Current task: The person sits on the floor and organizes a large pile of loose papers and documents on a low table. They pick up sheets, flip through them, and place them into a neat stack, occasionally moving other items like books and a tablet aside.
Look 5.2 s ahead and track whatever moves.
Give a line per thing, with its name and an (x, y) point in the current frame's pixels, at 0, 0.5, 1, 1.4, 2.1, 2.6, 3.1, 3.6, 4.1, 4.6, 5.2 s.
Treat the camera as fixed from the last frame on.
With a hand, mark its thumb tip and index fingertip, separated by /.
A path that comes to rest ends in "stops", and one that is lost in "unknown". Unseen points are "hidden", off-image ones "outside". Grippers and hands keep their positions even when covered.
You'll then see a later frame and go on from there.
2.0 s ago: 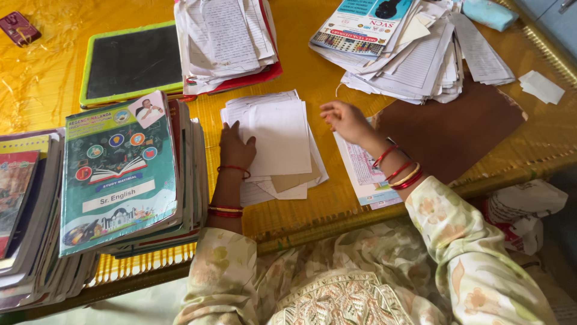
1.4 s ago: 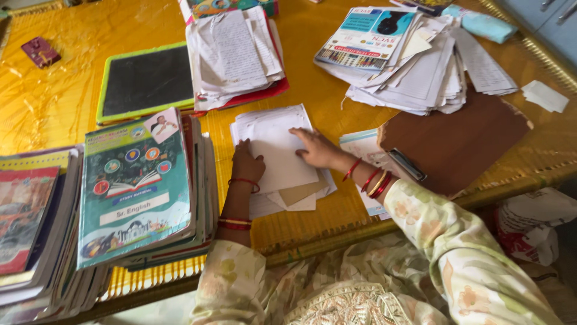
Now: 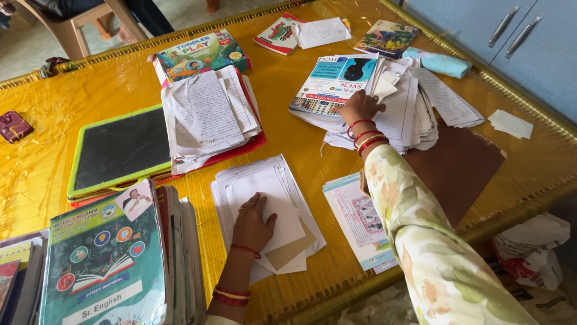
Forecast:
blue printed college flyer: (337, 86) (341, 89) (342, 89) (332, 89) (296, 141) (329, 160) (289, 194) (276, 215) (267, 218) (265, 220) (269, 222)
left hand: (274, 216)/(263, 196) (276, 217)/(264, 197) (276, 217)/(264, 196) (277, 216)/(265, 195) (279, 218)/(263, 194) (276, 215)/(263, 194) (228, 194)/(243, 194) (238, 204)/(229, 196) (221, 203)/(214, 192) (286, 222)/(257, 196) (244, 216)/(221, 218)
right hand: (334, 111)/(360, 99) (327, 121)/(345, 107) (341, 118)/(342, 120) (357, 110)/(359, 106) (300, 177)/(301, 167) (303, 188)/(313, 184) (267, 283)/(273, 273) (249, 283)/(241, 272) (299, 206)/(300, 189) (296, 209)/(297, 192) (298, 205)/(301, 189)

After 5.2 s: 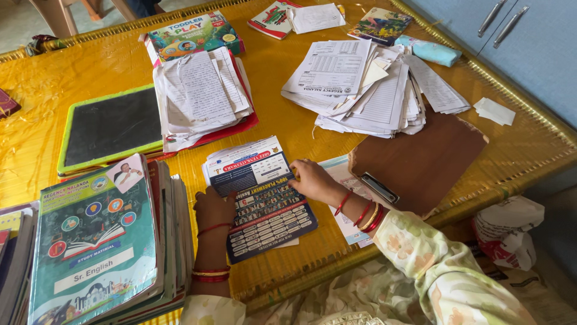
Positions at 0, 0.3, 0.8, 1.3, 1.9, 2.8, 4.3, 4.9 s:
white Regency Nalanda printed form: (329, 70) (329, 70) (329, 70) (329, 70) (325, 61) (330, 85) (281, 172) (272, 171)
left hand: (237, 193)/(215, 195) (239, 194)/(215, 191) (276, 195)/(257, 176) (276, 195)/(257, 176) (275, 195)/(254, 175) (275, 197)/(256, 176) (249, 183)/(249, 176) (214, 176)/(203, 170)
right hand: (289, 183)/(293, 169) (292, 180)/(295, 168) (293, 181)/(295, 168) (318, 122)/(322, 114) (324, 103)/(338, 87) (325, 124)/(326, 121) (307, 147)/(314, 127) (301, 160)/(296, 150)

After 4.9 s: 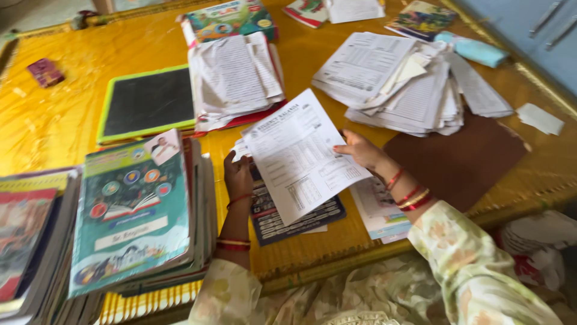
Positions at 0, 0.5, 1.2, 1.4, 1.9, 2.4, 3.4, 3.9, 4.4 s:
white Regency Nalanda printed form: (304, 155) (291, 176) (288, 180) stops
left hand: (245, 156)/(234, 150) (253, 162)/(236, 154) (260, 169)/(240, 155) (261, 171)/(241, 155) (300, 178)/(284, 158) (305, 184)/(283, 159) stops
right hand: (333, 147)/(328, 138) (319, 170)/(316, 157) (314, 172)/(318, 158) (314, 172)/(317, 158) (314, 172)/(319, 154) (314, 172)/(316, 156) (362, 99)/(367, 90) (367, 103)/(370, 98) (372, 95)/(372, 95)

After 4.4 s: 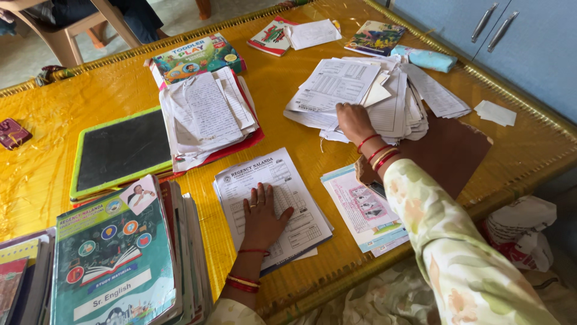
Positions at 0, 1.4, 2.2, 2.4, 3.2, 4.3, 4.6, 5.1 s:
white Regency Nalanda printed form: (335, 87) (295, 208) (282, 210) (280, 207) (273, 209) (277, 221) stops
bunch of small white and cream papers: hidden (350, 87) (350, 87) (350, 87) (350, 87) (335, 75) stops
left hand: (292, 209)/(267, 186) (257, 202)/(246, 195) (235, 211)/(224, 204) (234, 205)/(223, 195) (251, 203)/(229, 187) (285, 205)/(260, 187) stops
right hand: (341, 113)/(341, 113) (269, 172)/(260, 162) (307, 173)/(307, 163) (300, 180)/(299, 166) (296, 188)/(298, 172) (329, 101)/(332, 87) (329, 105)/(339, 92) (337, 105)/(345, 89)

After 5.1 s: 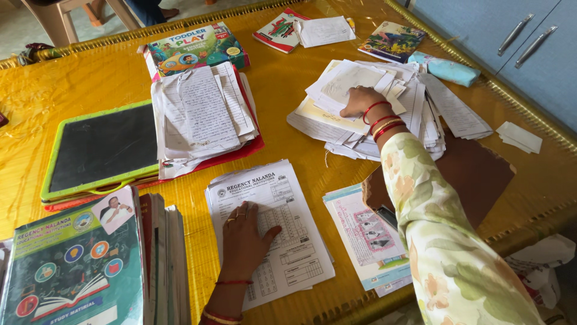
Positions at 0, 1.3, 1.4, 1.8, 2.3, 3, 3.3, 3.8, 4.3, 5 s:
bunch of small white and cream papers: (348, 87) (338, 89) (313, 108) (255, 223) (254, 218) (243, 207) (239, 206) (278, 215) (280, 228) (269, 224)
left hand: (279, 229)/(253, 205) (276, 226)/(250, 204) (275, 228)/(250, 206) (225, 204)/(229, 198) (242, 217)/(232, 205) (234, 212)/(226, 198) (230, 211)/(225, 198) (252, 219)/(248, 206) (251, 211)/(246, 199) (221, 197)/(231, 201)
right hand: (344, 116)/(354, 98) (349, 100)/(350, 98) (334, 114)/(336, 109) (280, 226)/(267, 206) (286, 233)/(263, 216) (282, 218)/(265, 201) (289, 213)/(270, 194) (255, 215)/(207, 211) (270, 200)/(272, 200) (285, 221)/(284, 196)

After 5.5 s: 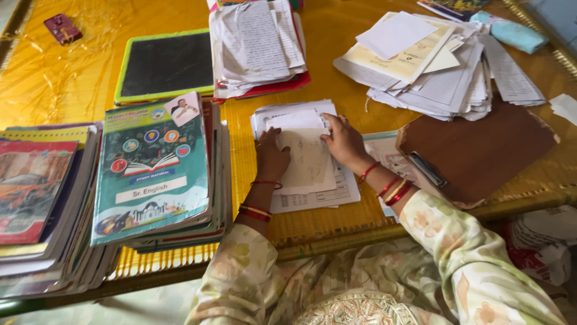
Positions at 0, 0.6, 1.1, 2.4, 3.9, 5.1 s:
left hand: (288, 148)/(279, 130) (297, 148)/(289, 130) (301, 150)/(290, 131) stops
right hand: (322, 136)/(324, 116) (364, 71)/(369, 63) (371, 59)/(376, 57) (358, 57)/(376, 50) (373, 52)/(376, 54) (358, 43)/(367, 42)

